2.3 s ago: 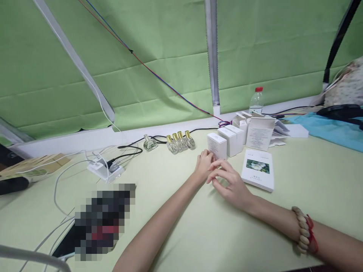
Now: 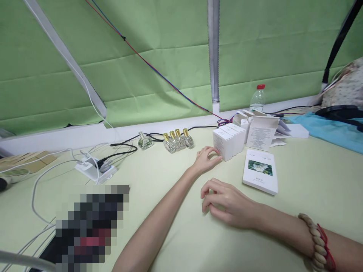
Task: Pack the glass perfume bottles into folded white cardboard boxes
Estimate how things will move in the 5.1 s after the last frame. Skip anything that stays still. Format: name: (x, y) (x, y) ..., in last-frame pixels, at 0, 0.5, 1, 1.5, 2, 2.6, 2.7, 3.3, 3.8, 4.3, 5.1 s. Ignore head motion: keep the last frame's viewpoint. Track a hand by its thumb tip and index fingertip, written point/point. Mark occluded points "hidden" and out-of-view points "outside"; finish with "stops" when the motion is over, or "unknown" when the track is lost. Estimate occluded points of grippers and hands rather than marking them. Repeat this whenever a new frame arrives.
white box with flower print: (260, 171) (260, 171) (260, 171) (260, 171) (260, 171) (260, 171) (260, 171) (260, 171) (260, 171) (259, 166) outside
left hand: (222, 158)/(220, 155) (223, 159)/(226, 156) (222, 158)/(226, 158) (221, 157)/(226, 158) (221, 157)/(225, 157) (223, 157)/(215, 143) (222, 156)/(216, 143) (222, 156)/(215, 143) (222, 155)/(215, 143) (218, 153)/(217, 149) (204, 150)/(206, 156)
right hand: (210, 204)/(205, 212) (211, 206)/(206, 213) (211, 206)/(206, 214) (210, 205)/(205, 212) (210, 206)/(206, 213) (211, 206)/(206, 215) (211, 206)/(206, 215) (210, 206)/(206, 215) (210, 206)/(205, 213) (236, 163)/(245, 156) (215, 245)/(202, 213)

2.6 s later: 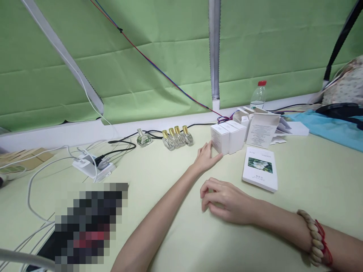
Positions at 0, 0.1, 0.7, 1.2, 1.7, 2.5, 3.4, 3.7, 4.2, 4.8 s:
white box with flower print: (260, 167) (260, 167) (260, 167) (260, 167) (259, 163) outside (195, 172) (195, 171) (191, 167) (187, 159)
left hand: (223, 154)/(215, 140) (222, 154)/(216, 140) (221, 154)/(214, 140) (222, 152)/(215, 140) (218, 150)/(217, 147) (204, 147)/(206, 153) (170, 154)/(177, 153) (167, 156)/(172, 154) (167, 155)/(172, 154) (204, 167)/(206, 167)
right hand: (210, 203)/(205, 212) (210, 203)/(206, 212) (210, 203)/(205, 212) (210, 203)/(204, 210) (236, 160)/(245, 153) (214, 242)/(201, 210) (216, 167)/(213, 158) (217, 172)/(220, 174) (213, 181)/(203, 167) (212, 176)/(205, 169)

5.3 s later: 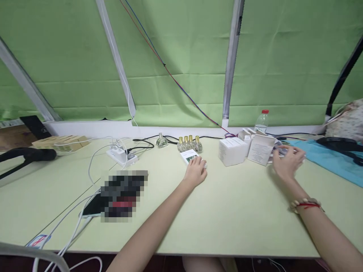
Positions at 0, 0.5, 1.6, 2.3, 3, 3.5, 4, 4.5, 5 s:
white cardboard insert: (283, 150) (280, 150) (292, 153) (224, 147) (220, 159) (218, 160) (218, 161) stops
left hand: (204, 169)/(207, 165) (205, 170)/(207, 166) (203, 168)/(205, 164) (212, 168)/(204, 150) (211, 167)/(202, 148) (215, 172)/(209, 152) (208, 165)/(213, 159) (203, 160)/(208, 158) (207, 163)/(210, 158)
right hand: (276, 150)/(279, 148) (275, 158)/(272, 155) (270, 159)/(273, 155) (227, 168)/(220, 161) (230, 160)/(228, 157) (227, 163)/(226, 158) (224, 162)/(227, 154) (224, 162)/(231, 152) (219, 170)/(221, 156)

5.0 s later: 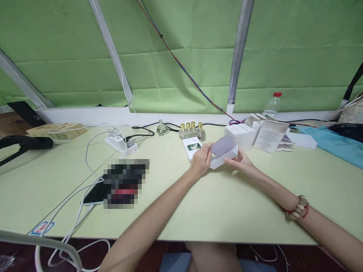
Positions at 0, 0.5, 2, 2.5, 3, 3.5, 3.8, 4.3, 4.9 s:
white box with flower print: (193, 148) (193, 148) (193, 148) (193, 148) (192, 148) (197, 147) (198, 147) (206, 148) (210, 150)
white cardboard insert: (223, 152) (229, 153) (232, 154) (236, 149) stops
left hand: (210, 150)/(214, 145) (220, 159)/(226, 148) (225, 172)/(227, 151) (223, 162)/(226, 150) (214, 158)/(215, 146) (204, 158)/(202, 147) (206, 158)/(204, 147) (212, 155)/(212, 152) (216, 160)/(219, 158)
right hand: (225, 158)/(226, 144) (227, 154)/(228, 146) (242, 141)/(228, 149) (236, 144)/(226, 151) (230, 150)/(228, 149) stops

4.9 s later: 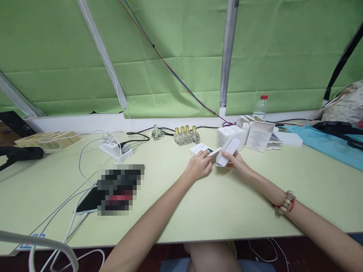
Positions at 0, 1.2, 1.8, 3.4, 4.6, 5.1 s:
white box with flower print: (204, 152) (204, 147) (205, 147) (209, 149) (213, 158) (213, 158)
left hand: (210, 162)/(213, 160) (211, 164)/(215, 145) (210, 161)/(214, 144) (219, 165)/(219, 147) (208, 155)/(205, 147) (207, 153)/(207, 151)
right hand: (221, 151)/(223, 150) (220, 154)/(221, 150) (229, 148)/(226, 148) (218, 160)/(222, 146) (222, 157)/(217, 149) (221, 156)/(219, 151)

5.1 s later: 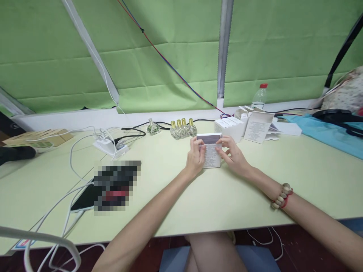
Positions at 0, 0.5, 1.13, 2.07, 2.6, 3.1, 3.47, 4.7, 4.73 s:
white box with flower print: (209, 151) (212, 151) (196, 146) (186, 156) (185, 158) (176, 145) (177, 140) (173, 141) (173, 140)
left hand: (204, 146)/(204, 145) (206, 149)/(205, 138) (183, 139)/(180, 137) (191, 148)/(194, 156) (197, 144)/(191, 155) (160, 141)/(167, 144) (164, 138)/(168, 142) (155, 133)/(151, 132) (155, 134)/(151, 133)
right hand: (218, 149)/(216, 144) (218, 150)/(217, 135) (215, 153)/(214, 142) unknown

